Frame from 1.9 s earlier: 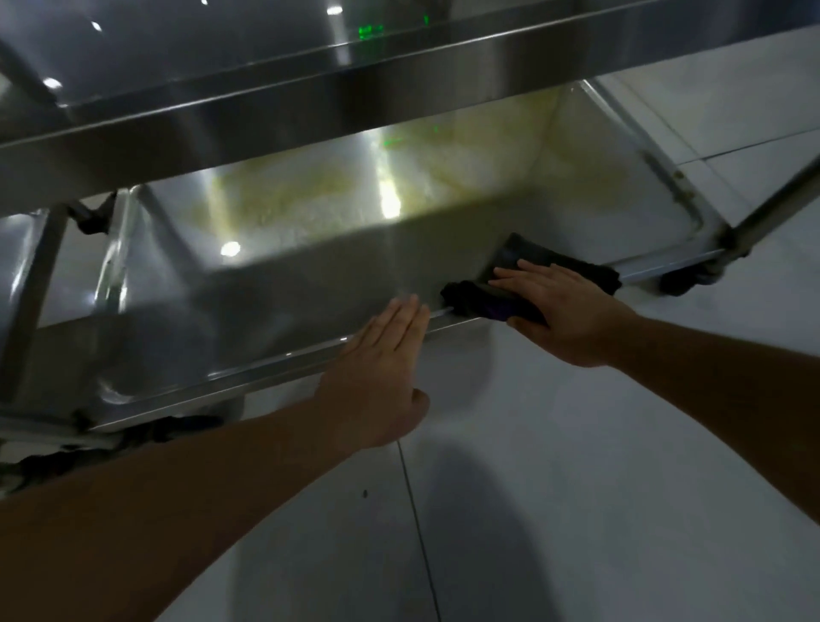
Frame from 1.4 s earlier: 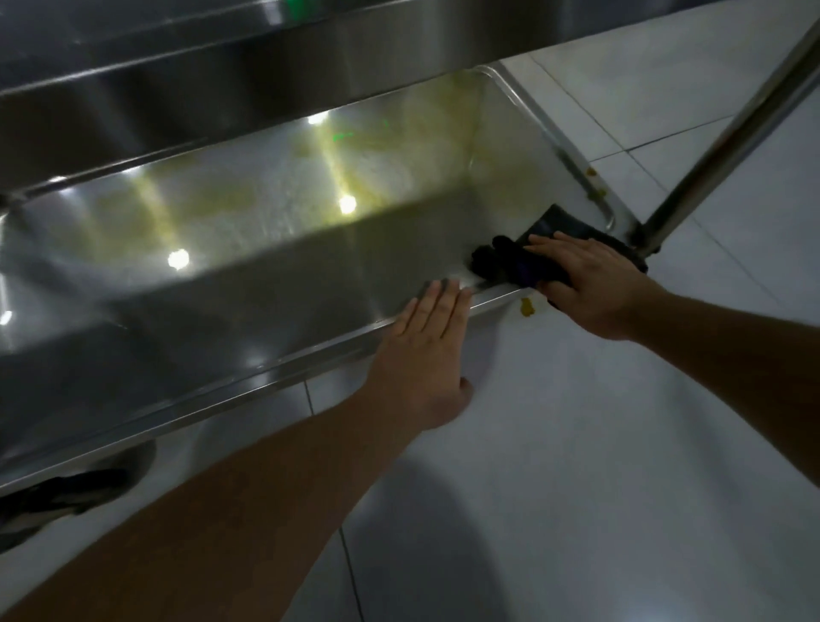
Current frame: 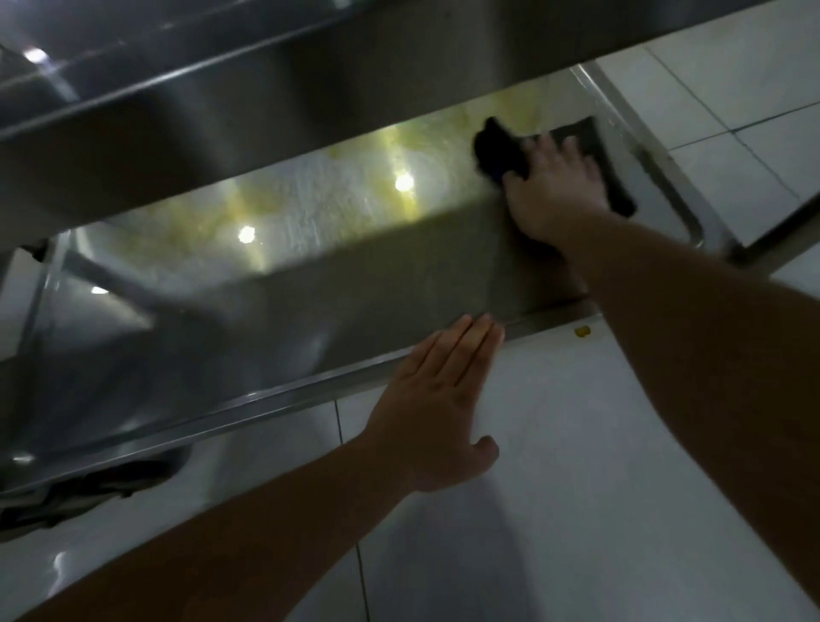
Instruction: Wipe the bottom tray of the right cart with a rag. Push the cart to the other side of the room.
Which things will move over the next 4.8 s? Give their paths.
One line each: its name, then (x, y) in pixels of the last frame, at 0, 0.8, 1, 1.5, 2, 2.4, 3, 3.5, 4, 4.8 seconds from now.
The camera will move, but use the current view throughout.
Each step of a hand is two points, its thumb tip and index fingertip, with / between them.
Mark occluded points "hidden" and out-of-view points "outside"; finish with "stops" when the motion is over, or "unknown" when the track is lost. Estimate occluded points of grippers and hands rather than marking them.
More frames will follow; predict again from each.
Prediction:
dark cleaning rag: (548, 156) (383, 224) (475, 203) (270, 255) (429, 232) (145, 295) (119, 301) (204, 274) (197, 401) outside
left hand: (495, 435)/(496, 323) (502, 438)/(491, 354) (483, 425)/(487, 318) (131, 441)/(122, 382) (108, 416)/(92, 374) (117, 412)/(88, 370) (69, 482)/(51, 424) (67, 483)/(62, 423) (65, 462)/(56, 416) outside
right hand: (511, 173)/(529, 138) (349, 249)/(360, 207) (440, 213)/(457, 175) (236, 269)/(261, 228) (386, 233)/(430, 203) (113, 320)/(135, 273) (76, 320)/(106, 273) (171, 298)/(197, 250) (205, 452)/(172, 387) unknown

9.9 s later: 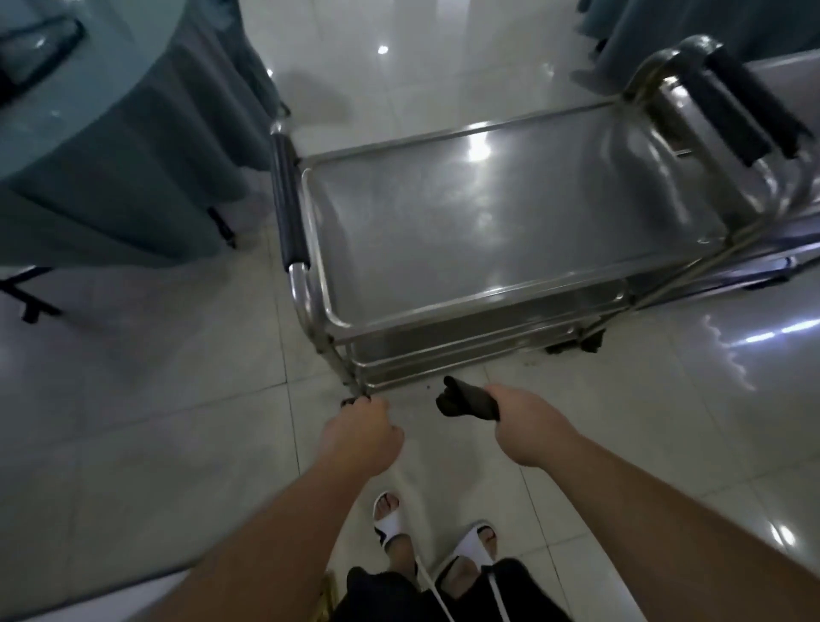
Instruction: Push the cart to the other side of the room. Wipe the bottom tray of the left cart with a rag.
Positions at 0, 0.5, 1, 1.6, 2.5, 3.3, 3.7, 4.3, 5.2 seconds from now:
dark cleaning rag: (468, 401) (444, 407) (437, 394) (400, 363) (376, 365) (356, 335) (347, 321) (350, 309) (360, 320)
left hand: (393, 423)/(384, 408) (392, 453)/(376, 439) (404, 424)/(394, 414) (391, 398)/(386, 388) (367, 381)/(367, 379) (363, 384)/(361, 390) stops
right hand: (509, 424)/(482, 395) (477, 416)/(453, 404) (459, 399)/(444, 389) (415, 367)/(406, 360) (366, 376)/(357, 367) (351, 344)/(341, 334) (344, 321)/(339, 314) (346, 314)/(346, 301) (354, 326)/(351, 311)

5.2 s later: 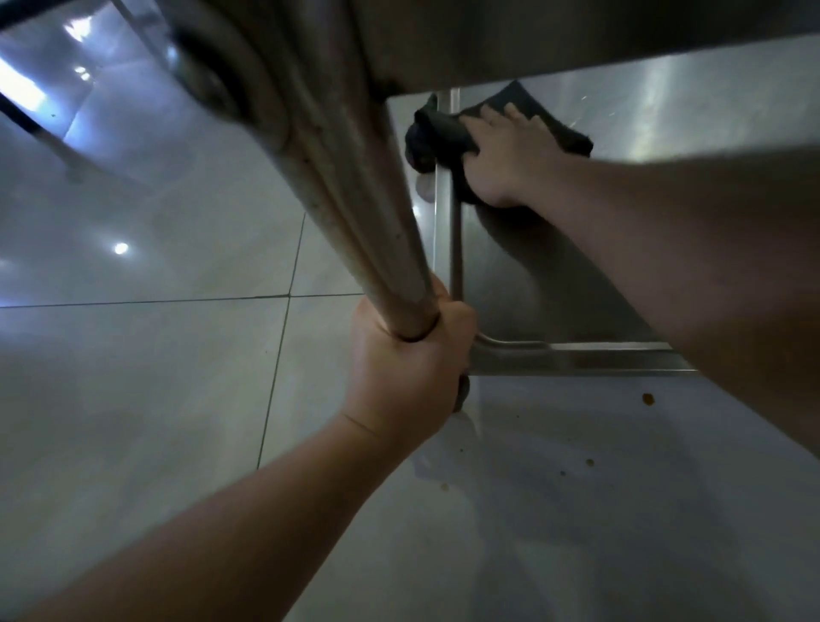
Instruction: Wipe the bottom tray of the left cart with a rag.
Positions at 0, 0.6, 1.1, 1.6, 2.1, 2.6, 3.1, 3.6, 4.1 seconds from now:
dark cleaning rag: (489, 139) (535, 322) (697, 336) outside outside outside outside outside outside
left hand: (461, 320)/(446, 337) (448, 313)/(447, 330) (482, 427)/(458, 428) (797, 444)/(780, 356) outside outside outside outside outside
right hand: (466, 149)/(465, 110) (492, 357)/(470, 302) (676, 374)/(633, 312) outside outside outside outside outside outside

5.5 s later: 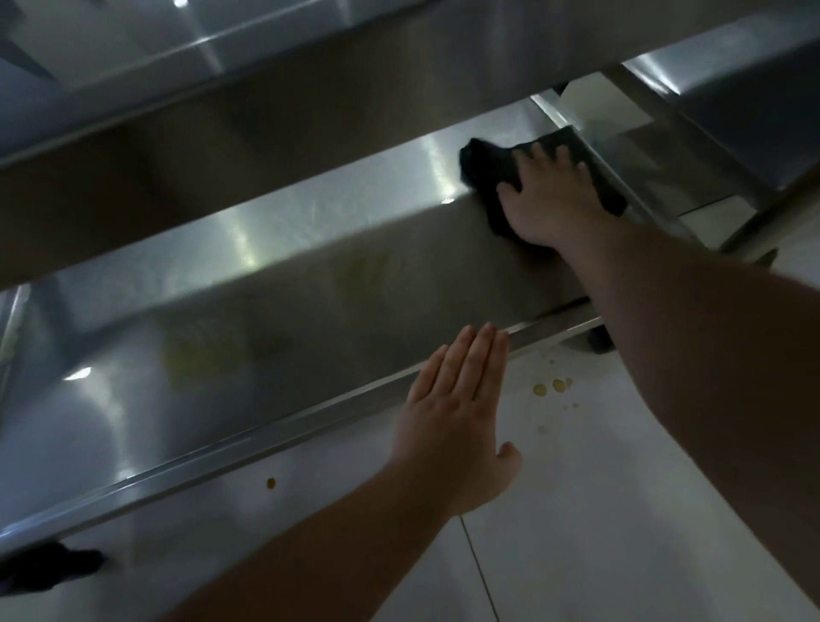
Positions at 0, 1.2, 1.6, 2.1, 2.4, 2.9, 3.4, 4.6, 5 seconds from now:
dark cleaning rag: (536, 182) (315, 332) (364, 240) (300, 318) (199, 377) (315, 277) (101, 305) (159, 480) outside
left hand: (518, 436)/(497, 327) (177, 532)/(123, 439) (157, 543)/(112, 445) (155, 538)/(107, 444) (108, 528)/(56, 438) (95, 545)/(16, 470) (80, 547)/outside (91, 547)/(16, 470) outside/(97, 607)
right hand: (500, 184)/(519, 152) (293, 357)/(290, 307) (330, 250)/(360, 214) (267, 330)/(282, 282) (158, 397)/(182, 343) (280, 284)/(313, 249) (76, 329)/(73, 279) (174, 516)/(117, 476) outside/(240, 568)

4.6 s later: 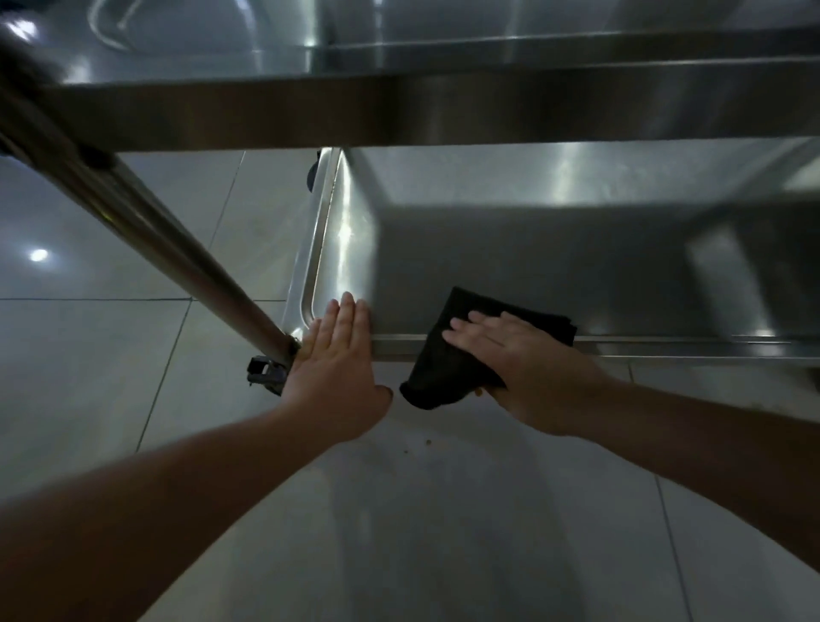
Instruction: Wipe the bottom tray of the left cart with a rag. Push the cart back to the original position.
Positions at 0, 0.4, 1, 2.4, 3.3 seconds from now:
dark cleaning rag: (480, 346) (559, 488) hidden hidden hidden
left hand: (388, 379)/(357, 294) (465, 503)/(447, 422) unknown
right hand: (480, 381)/(447, 330) (610, 515)/(558, 441) unknown

